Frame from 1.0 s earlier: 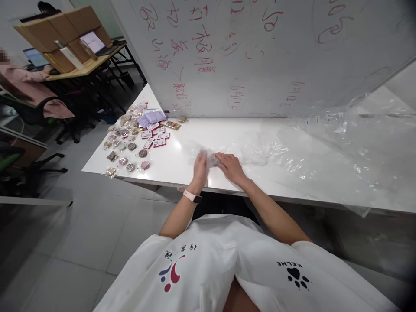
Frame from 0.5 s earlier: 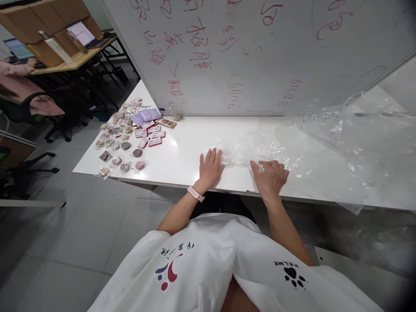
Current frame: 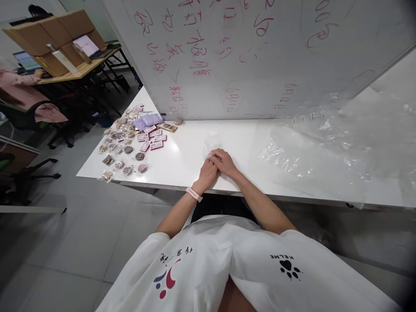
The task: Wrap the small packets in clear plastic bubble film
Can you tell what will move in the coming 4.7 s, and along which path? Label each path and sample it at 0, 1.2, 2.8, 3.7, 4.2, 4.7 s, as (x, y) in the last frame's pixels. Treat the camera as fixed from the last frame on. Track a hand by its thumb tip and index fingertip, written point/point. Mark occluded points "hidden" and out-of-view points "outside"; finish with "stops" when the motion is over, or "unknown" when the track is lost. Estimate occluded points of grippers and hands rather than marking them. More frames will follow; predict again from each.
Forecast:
small clear plastic film bundle: (213, 148) (224, 156) (223, 176) hidden hidden hidden
left hand: (221, 167)/(223, 159) (224, 158)/(216, 160) (218, 160)/(214, 162) (221, 167)/(221, 162) (219, 170)/(222, 165) (248, 144)/(241, 137)
right hand: (211, 156)/(209, 159) (221, 137)/(223, 138) (218, 172)/(214, 174) unknown

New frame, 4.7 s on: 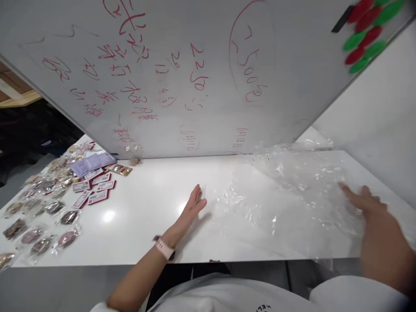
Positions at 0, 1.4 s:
large clear plastic sheet: (273, 205) (206, 197)
left hand: (205, 198)/(200, 184) (199, 230)/(193, 207)
right hand: (334, 182)/(353, 181) (200, 143)/(203, 146)

